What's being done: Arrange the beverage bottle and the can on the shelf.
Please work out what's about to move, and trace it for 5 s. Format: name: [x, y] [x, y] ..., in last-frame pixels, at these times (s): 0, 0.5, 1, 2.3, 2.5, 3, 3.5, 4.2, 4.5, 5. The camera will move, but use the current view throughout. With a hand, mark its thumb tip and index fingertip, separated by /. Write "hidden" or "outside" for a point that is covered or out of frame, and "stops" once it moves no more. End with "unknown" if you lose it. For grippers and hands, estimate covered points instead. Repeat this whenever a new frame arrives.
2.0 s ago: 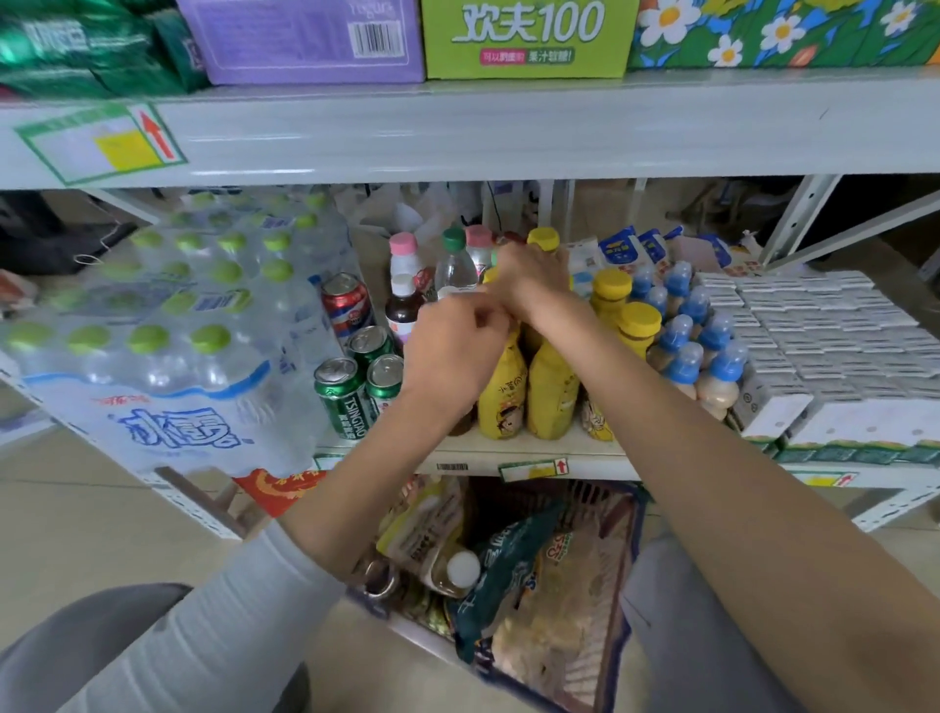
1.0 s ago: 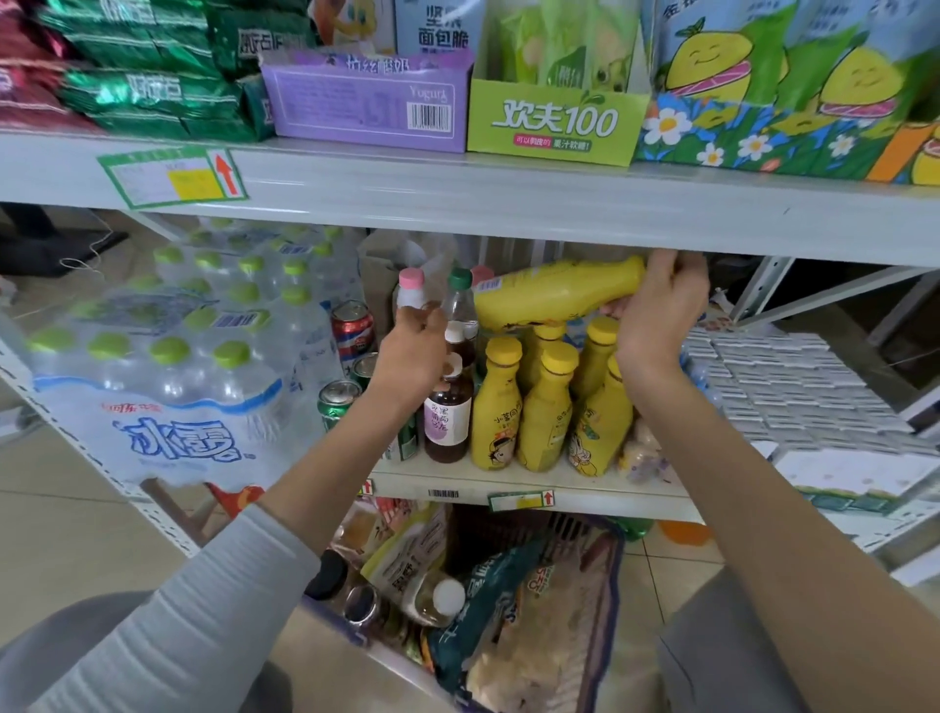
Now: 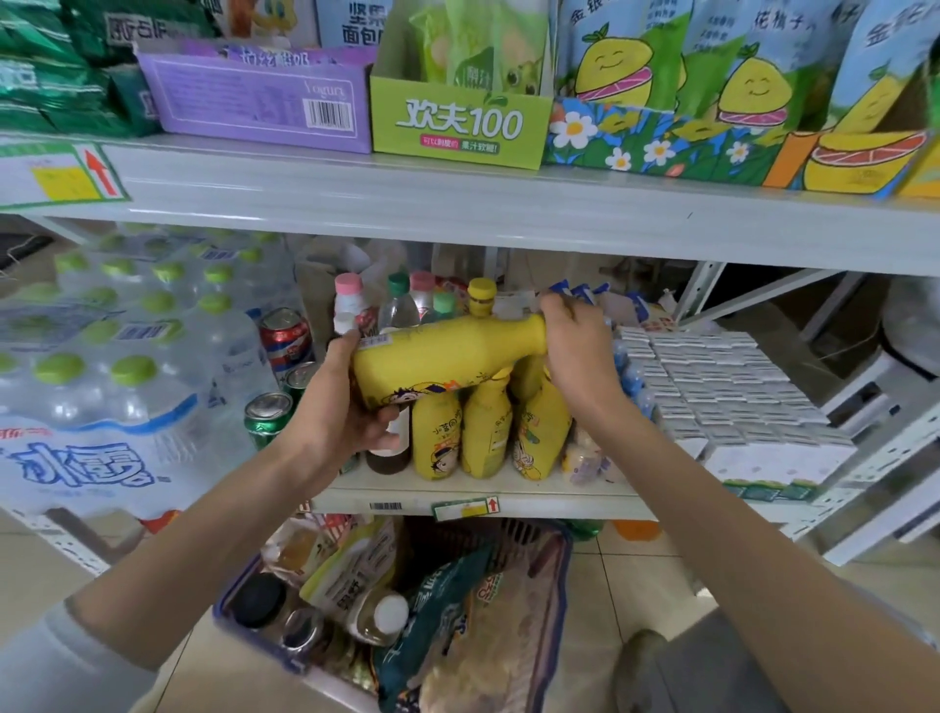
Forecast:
yellow cartoon drink bottle: [445, 357] [459, 361] [411, 362] [423, 326] [426, 330] stops
yellow cartoon drink bottle: [482, 297] [482, 297] [482, 297] [482, 297] [482, 297] [482, 297] [470, 309] [510, 301] [550, 279] [469, 339]
left hand: [363, 332]/[396, 365] [426, 405]/[426, 327] [320, 336]/[362, 381] [443, 410]/[454, 416] [450, 411]/[465, 416] [443, 407]/[453, 413] [437, 408]/[447, 415] [434, 394]/[445, 403] [418, 376]/[432, 385] [371, 300]/[437, 359]
right hand: [548, 293]/[534, 321] [552, 303]/[556, 328] [513, 293]/[512, 320] [411, 315]/[437, 289] [417, 329]/[434, 307] [471, 270]/[465, 266] [467, 302]/[461, 288] [560, 253]/[557, 272] [613, 256]/[621, 248] [585, 301]/[563, 309]

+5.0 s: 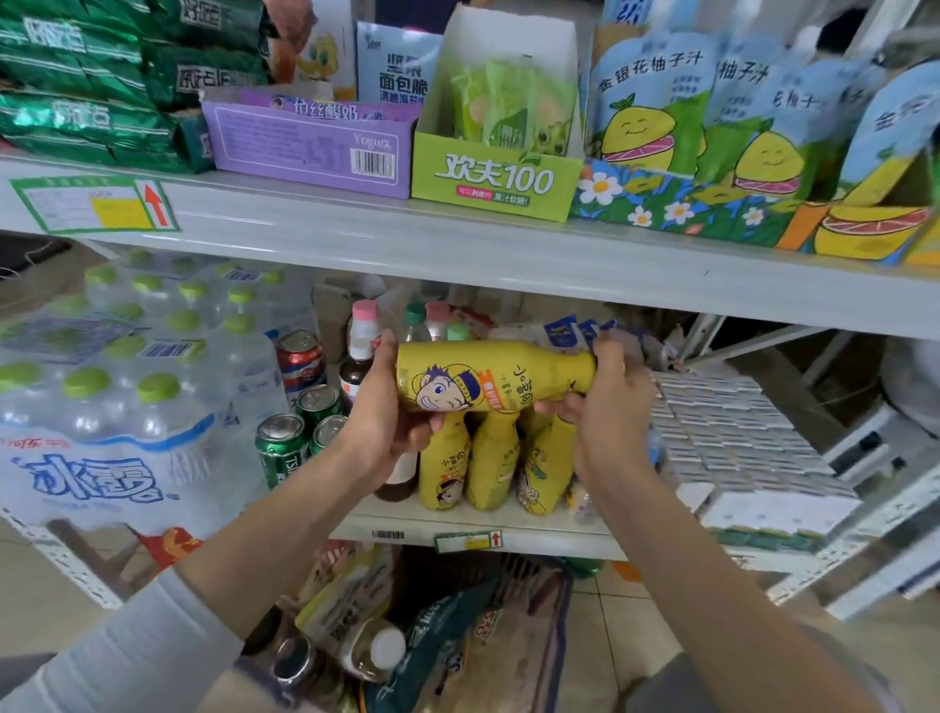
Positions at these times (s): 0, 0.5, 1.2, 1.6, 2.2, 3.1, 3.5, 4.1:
yellow cartoon drink bottle: [488, 376] [493, 385] [499, 374] [511, 342] [559, 323] [496, 341] stops
left hand: [394, 333]/[455, 393] [416, 338]/[459, 419] [455, 418]/[457, 332] [443, 373]/[423, 300] [407, 357]/[417, 334] [441, 379]/[450, 373] [449, 389]/[458, 385] unknown
right hand: [601, 345]/[579, 352] [599, 333]/[594, 345] [598, 328]/[602, 350] [603, 314]/[591, 318] [617, 297]/[624, 291] [485, 344]/[503, 326] [528, 317]/[522, 317] unknown

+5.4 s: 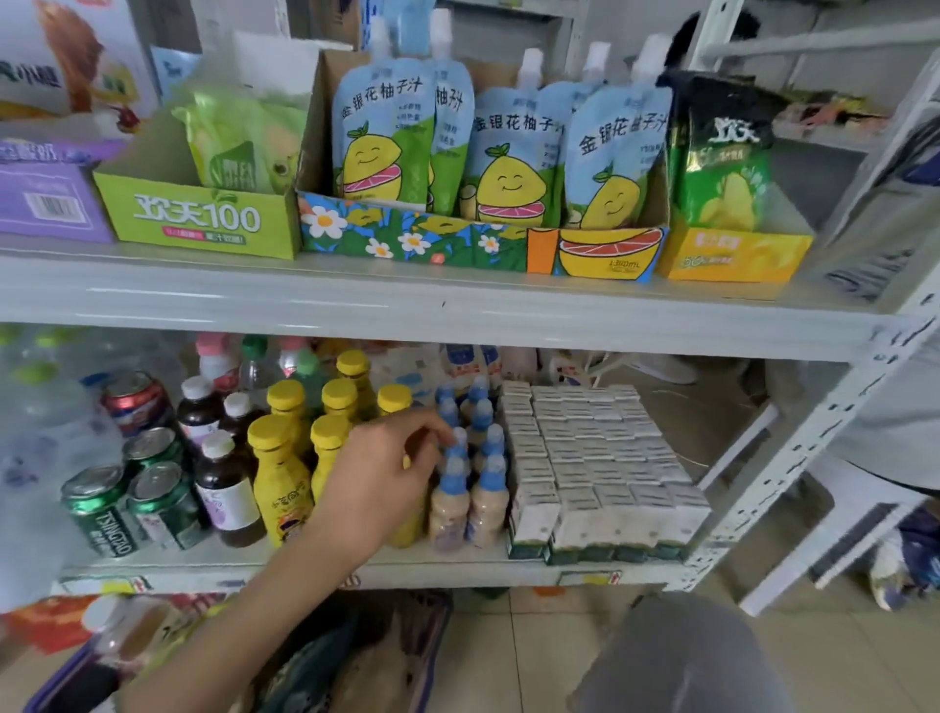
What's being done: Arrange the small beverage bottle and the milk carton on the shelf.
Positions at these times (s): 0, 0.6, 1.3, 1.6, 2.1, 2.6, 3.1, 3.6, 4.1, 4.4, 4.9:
small beige bottle with blue cap: [449, 507] [449, 507] [449, 507] [449, 507] [449, 507] [449, 507] [449, 507] [447, 523] [433, 532] stops

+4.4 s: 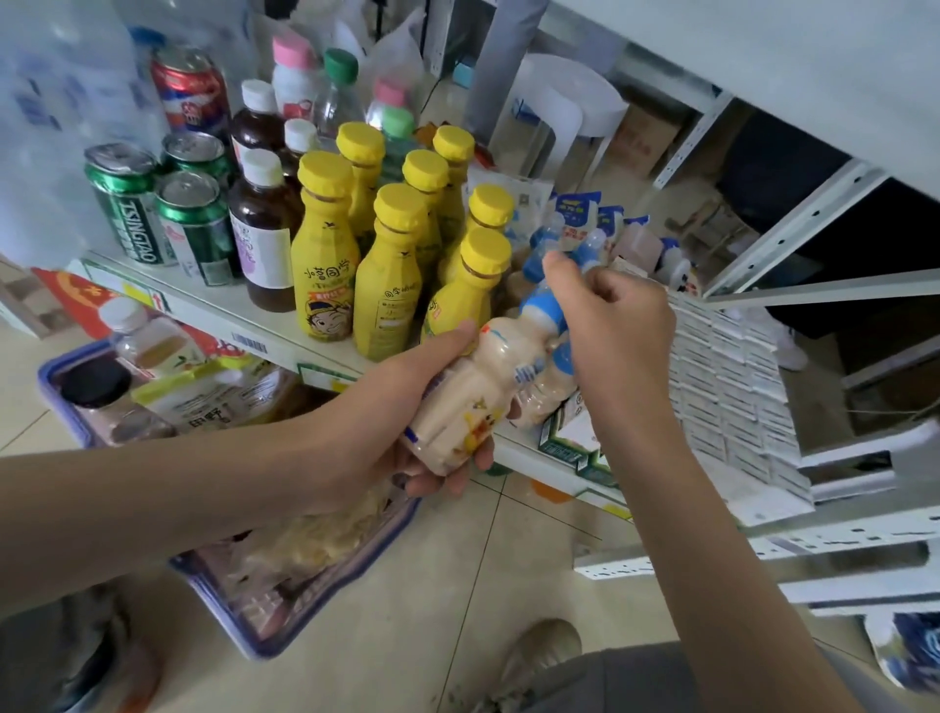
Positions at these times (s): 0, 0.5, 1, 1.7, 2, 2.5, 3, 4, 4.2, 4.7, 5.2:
small beige bottle with blue cap: [477, 390] [476, 387] [505, 354] stops
small beige bottle with blue cap: [543, 390] [543, 390] [543, 390] [544, 386] [516, 426] [505, 409] [537, 393] stops
small beige bottle with blue cap: [585, 318] [585, 318] [585, 318] [585, 318] [585, 318] [585, 318] [585, 318] [585, 318] [580, 318] [690, 267] [518, 357]
left hand: [479, 323]/[512, 423] [484, 428]/[466, 382] [440, 432]/[456, 422] [458, 427]/[474, 424] [463, 353]/[477, 410] [484, 373]/[498, 452] [485, 443]/[496, 432] [472, 440]/[495, 460] [469, 434]/[491, 456] [459, 380]/[475, 409] [471, 339]/[478, 427]
right hand: [553, 252]/[598, 325] [481, 321]/[502, 339] [504, 317]/[533, 306] [552, 368]/[566, 360] [560, 323]/[611, 369] [567, 298]/[639, 356] [567, 339]/[573, 351] [599, 311]/[588, 290] [594, 324]/[585, 316] [826, 207]/[792, 238] [600, 258]/[613, 322]

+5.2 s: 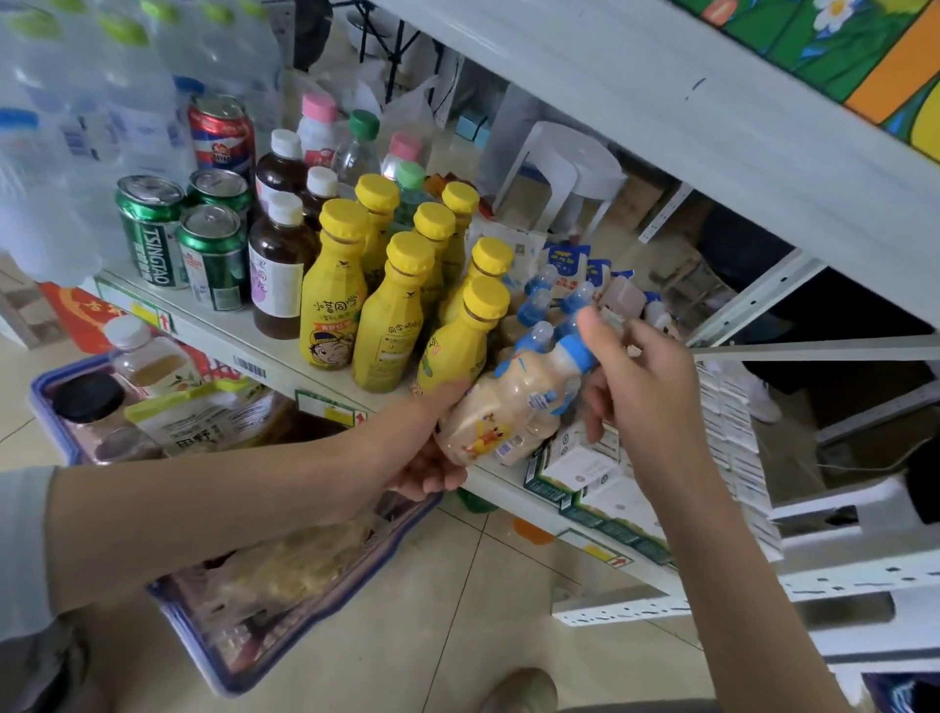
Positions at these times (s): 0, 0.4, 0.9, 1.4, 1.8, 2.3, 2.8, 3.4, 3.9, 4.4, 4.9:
small beige bottle with blue cap: [514, 397] [519, 399] [528, 399] [639, 333] [586, 357] [560, 365] stops
small beige bottle with blue cap: [529, 343] [529, 343] [529, 343] [529, 343] [529, 343] [529, 343] [525, 344] [594, 310] [539, 339] [514, 353] [513, 369]
left hand: [468, 377]/[470, 461] [468, 377]/[476, 457] [508, 445]/[476, 388] [496, 435]/[493, 424] [490, 443]/[495, 441] [481, 422]/[488, 423] [471, 429]/[482, 431] [471, 372]/[474, 394] [448, 327]/[485, 397] [449, 339]/[475, 422] [480, 422]/[454, 364]
right hand: [590, 313]/[600, 370] [588, 317]/[609, 373] [597, 323]/[602, 360] [727, 287]/[724, 296] [594, 326]/[603, 330] [583, 323]/[572, 324] [538, 337]/[546, 333] [700, 276]/[694, 301] [639, 282]/[631, 322] [600, 284]/[604, 324] [592, 314]/[574, 313]

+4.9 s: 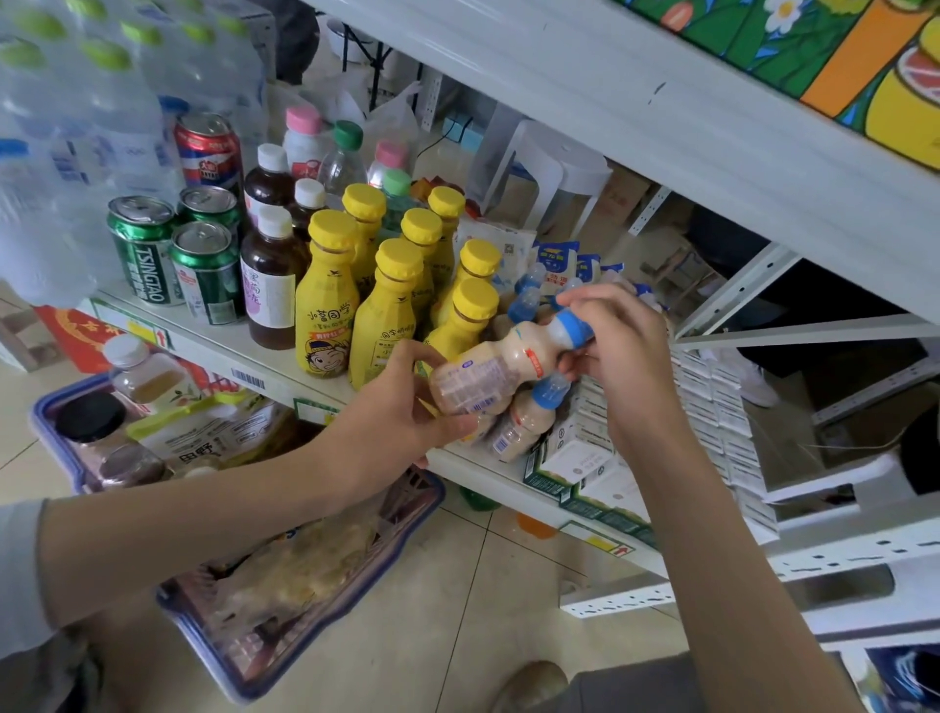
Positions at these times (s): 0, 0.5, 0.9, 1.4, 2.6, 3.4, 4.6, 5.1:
small beige bottle with blue cap: [477, 426] [477, 426] [477, 426] [477, 426] [489, 410] [486, 407] [485, 398] [485, 398]
small beige bottle with blue cap: [504, 368] [560, 319] [562, 303] [540, 345] [513, 354] [510, 339] [512, 344] hidden
left hand: [475, 421]/[447, 366] [477, 423]/[467, 350] [460, 427]/[469, 409] [456, 434]/[470, 432] [484, 495]/[492, 458] [475, 476]/[477, 448] [457, 459]/[465, 422] [454, 452]/[468, 430]
right hand: [578, 310]/[561, 310] [649, 271]/[641, 282] [639, 258]/[641, 268] [583, 275]/[586, 283] [538, 314]/[546, 299] [538, 312]/[527, 308] [531, 300]/[530, 285] [508, 296]/[512, 312]

